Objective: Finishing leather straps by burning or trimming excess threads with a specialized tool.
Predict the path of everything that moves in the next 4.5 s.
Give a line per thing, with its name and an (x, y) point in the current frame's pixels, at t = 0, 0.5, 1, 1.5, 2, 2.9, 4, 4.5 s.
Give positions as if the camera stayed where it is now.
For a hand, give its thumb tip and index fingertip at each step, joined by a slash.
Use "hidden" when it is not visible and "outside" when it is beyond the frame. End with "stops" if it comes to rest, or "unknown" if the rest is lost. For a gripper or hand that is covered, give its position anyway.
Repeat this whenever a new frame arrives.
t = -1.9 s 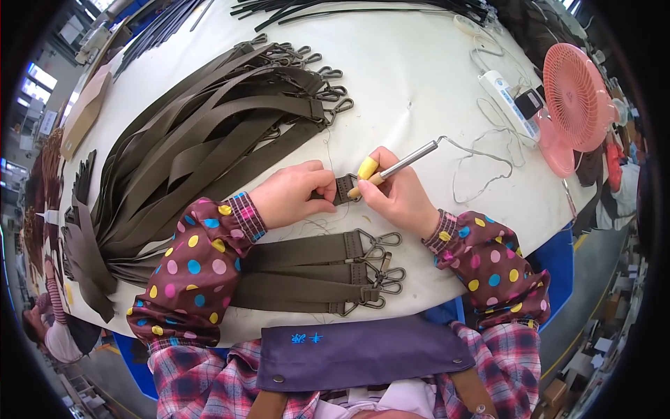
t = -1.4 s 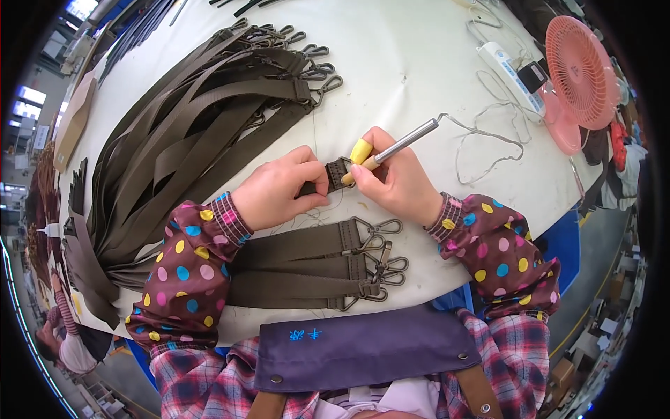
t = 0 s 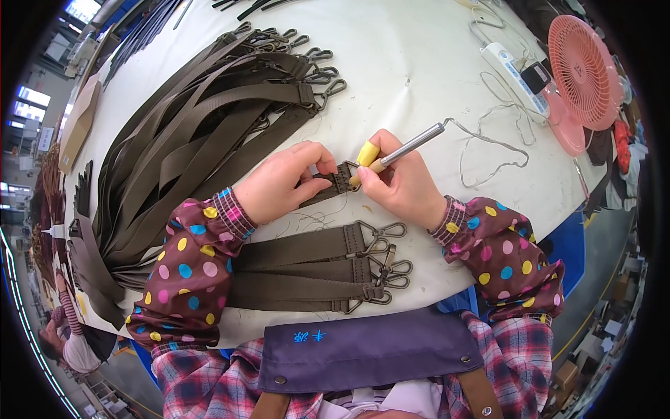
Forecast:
corded thread-burning pen: (399, 153) (396, 153) (396, 153) (391, 144) (389, 144) (396, 143) (398, 174) (419, 241)
olive strap with snap hook: (337, 180) (335, 186) (336, 183) (333, 184) (332, 184) (335, 183) (336, 180) (345, 256)
left hand: (326, 185)/(322, 173) (336, 185)/(336, 178) (336, 175)/(333, 170) unknown
right hand: (357, 174)/(366, 161) (356, 175)/(367, 162) (356, 173)/(366, 161) (350, 160)/(362, 149) (350, 161)/(361, 149) (355, 158)/(367, 150) (378, 169)/(372, 152) (398, 257)/(397, 240)

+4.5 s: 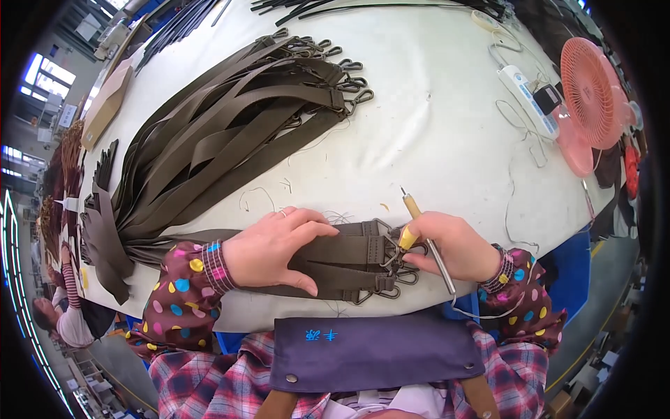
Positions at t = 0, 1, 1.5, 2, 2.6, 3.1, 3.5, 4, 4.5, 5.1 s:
corded thread-burning pen: (430, 242) (426, 176) (430, 150) (422, 159) (418, 159) (425, 156) (423, 158) (419, 164) (422, 160) (421, 155)
left hand: (316, 291)/(333, 232) (368, 200)/(365, 177) (360, 186)/(353, 179) (361, 181)/(354, 175) (354, 181)/(352, 175) (349, 188)/(359, 173) (358, 187)/(364, 179) (366, 182)/(365, 175) (365, 175)/(363, 168) (360, 162)/(357, 159)
right hand: (410, 256)/(410, 239) (401, 168)/(395, 148) (387, 160)/(393, 159) (379, 175)/(393, 165) (380, 175)/(391, 167) (382, 171)/(392, 163) (380, 174)/(391, 167) (377, 180)/(388, 171) (377, 174)/(390, 166) (379, 163)/(391, 156)

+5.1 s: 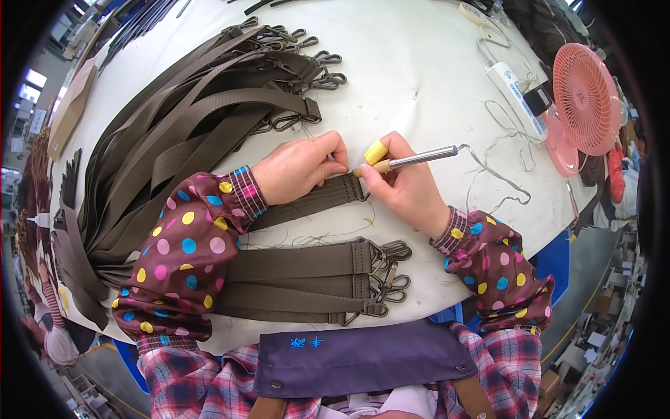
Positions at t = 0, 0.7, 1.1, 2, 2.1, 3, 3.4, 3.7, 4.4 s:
corded thread-burning pen: (408, 160) (408, 157) (404, 158) (401, 159) (406, 158) (434, 177) (412, 176) (407, 175) (406, 175)
olive strap with snap hook: (341, 190) (341, 190) (342, 190) (339, 191) (339, 190) (347, 256) hidden hidden hidden
left hand: (339, 167)/(336, 163) (328, 171)/(331, 159) (326, 175)/(327, 166) (327, 172)/(330, 162) (329, 176)/(327, 161) (329, 216)/(325, 195) (330, 208)/(326, 189) (330, 199)/(327, 189) (331, 196)/(328, 187)
right hand: (361, 169)/(374, 161) (360, 166)/(374, 160) (356, 169)/(368, 161) (354, 171)/(367, 162) (357, 170)/(368, 161) (378, 177)/(395, 163) (361, 192)/(371, 179) (359, 192)/(369, 181) (358, 195)/(368, 183)

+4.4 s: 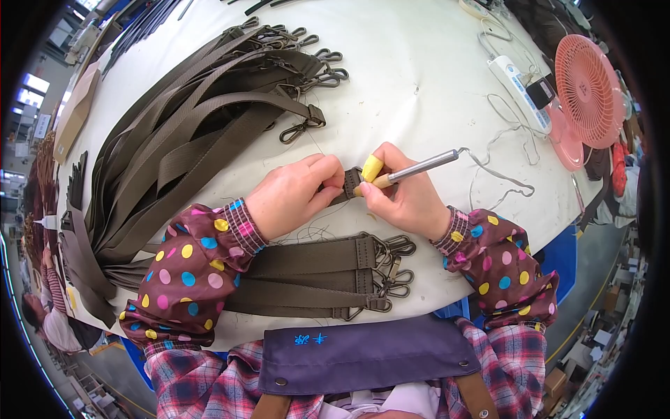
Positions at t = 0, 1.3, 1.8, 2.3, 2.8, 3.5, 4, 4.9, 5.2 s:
corded thread-burning pen: (408, 171) (414, 170) (413, 162) (420, 158) (427, 154) (410, 157) (410, 157) (427, 179) (413, 190)
left hand: (334, 193)/(332, 183) (346, 189)/(345, 182) (343, 168)/(336, 166) (345, 169)/(336, 167) (354, 169)/(346, 162) (347, 162)/(335, 161) (347, 161)/(336, 160) (345, 184)/(335, 163) (357, 185)/(338, 174)
right hand: (361, 191)/(371, 179) (370, 188)/(378, 178) (364, 172)/(376, 162) unknown

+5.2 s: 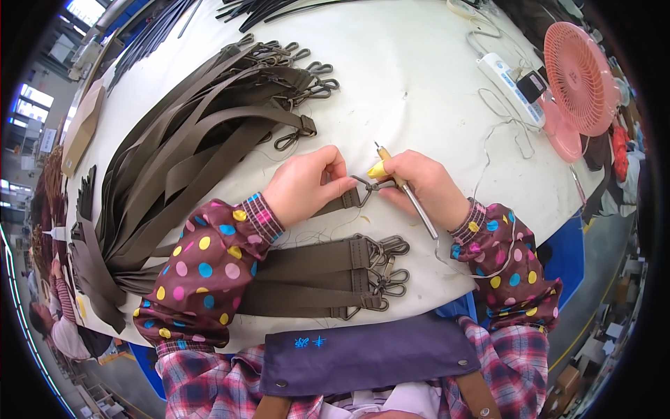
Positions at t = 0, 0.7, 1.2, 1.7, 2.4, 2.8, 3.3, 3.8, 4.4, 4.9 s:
corded thread-burning pen: (407, 191) (431, 220) (473, 189) (467, 173) (452, 184) (454, 185) (473, 181) (470, 180) (472, 181) (453, 186)
small bunch of olive straps: (309, 279) (318, 256) (213, 237) (49, 271) (98, 334) stops
large bundle of olive straps: (194, 138) (194, 138) (194, 138) (194, 138) (198, 133) (196, 150) (210, 166) (212, 163) (211, 168) (211, 152)
left hand: (353, 189)/(335, 179) (288, 263)/(311, 219) (228, 207)/(230, 161) (38, 274)/(27, 265) (218, 204)/(200, 179) (287, 172)/(277, 146) (141, 206)/(135, 198) (104, 265)/(97, 257) (99, 276)/(88, 267) (212, 199)/(189, 160)
right hand: (386, 192)/(384, 173) (408, 215)/(404, 203) (447, 166)/(445, 156) (444, 153)/(438, 144) (430, 165)/(425, 154) (432, 168)/(427, 160) (454, 164)/(447, 153) (451, 163)/(444, 154) (455, 163)/(448, 152) (431, 169)/(428, 162)

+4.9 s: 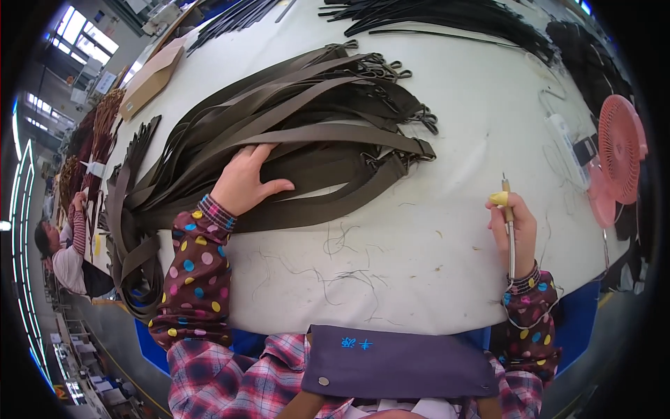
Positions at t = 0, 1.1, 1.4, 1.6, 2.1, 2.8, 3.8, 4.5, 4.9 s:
corded thread-burning pen: (510, 227) (512, 227) (508, 232) (498, 228) (501, 223) (475, 209) (478, 244) (483, 236) (489, 250)
large bundle of olive straps: (288, 141) (280, 125) (299, 130) (311, 130) (326, 145) (278, 138) (301, 142) (319, 140) (299, 133)
olive strap with snap hook: hidden (409, 218) (409, 218) (409, 218) (409, 218) (415, 212) (418, 233) (419, 235) (423, 246)
left hand: (290, 184)/(278, 140) (407, 165)/(408, 146) (289, 63)/(274, 46) (288, 75)/(283, 66) (306, 82)/(300, 66) (365, 121)/(378, 112) (406, 154)/(412, 141) (384, 241)/(388, 222) (385, 169)/(389, 154)
right hand: (495, 208)/(494, 201) (500, 208)/(501, 201) (496, 211)/(499, 204) (487, 209)/(492, 201) (495, 203)/(496, 196) (456, 205)/(463, 183) (455, 238)/(460, 221) (462, 234)/(467, 217) (466, 242)/(472, 227)

